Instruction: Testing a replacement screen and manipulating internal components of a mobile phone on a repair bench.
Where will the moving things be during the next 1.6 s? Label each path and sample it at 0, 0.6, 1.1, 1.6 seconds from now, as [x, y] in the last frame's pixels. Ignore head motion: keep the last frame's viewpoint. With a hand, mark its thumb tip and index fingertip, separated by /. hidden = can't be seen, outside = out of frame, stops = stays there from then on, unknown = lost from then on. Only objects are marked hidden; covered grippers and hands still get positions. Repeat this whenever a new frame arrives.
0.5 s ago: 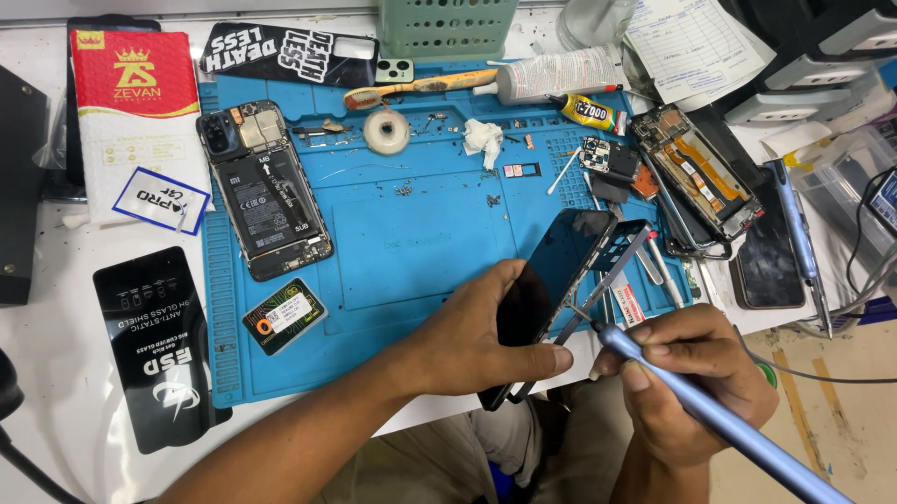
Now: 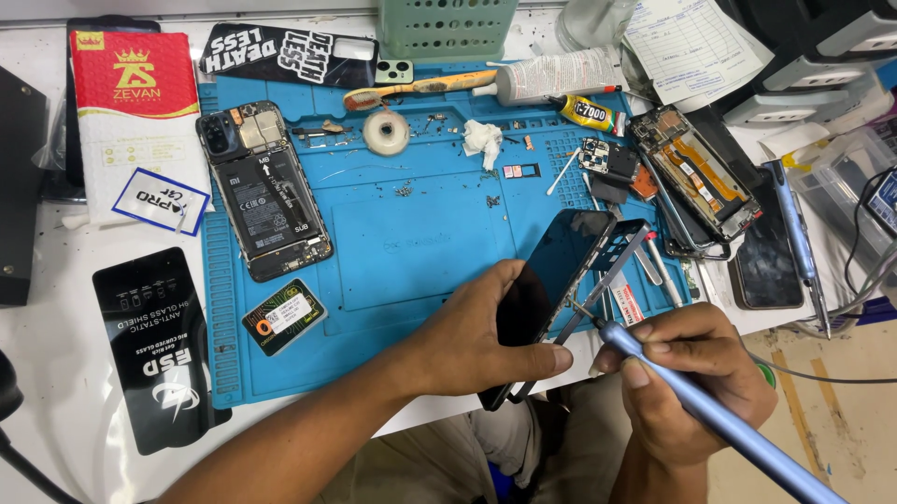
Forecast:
left hand: [567, 356]/[557, 298] [568, 356]/[553, 294] [566, 356]/[547, 283] [568, 356]/[552, 286]

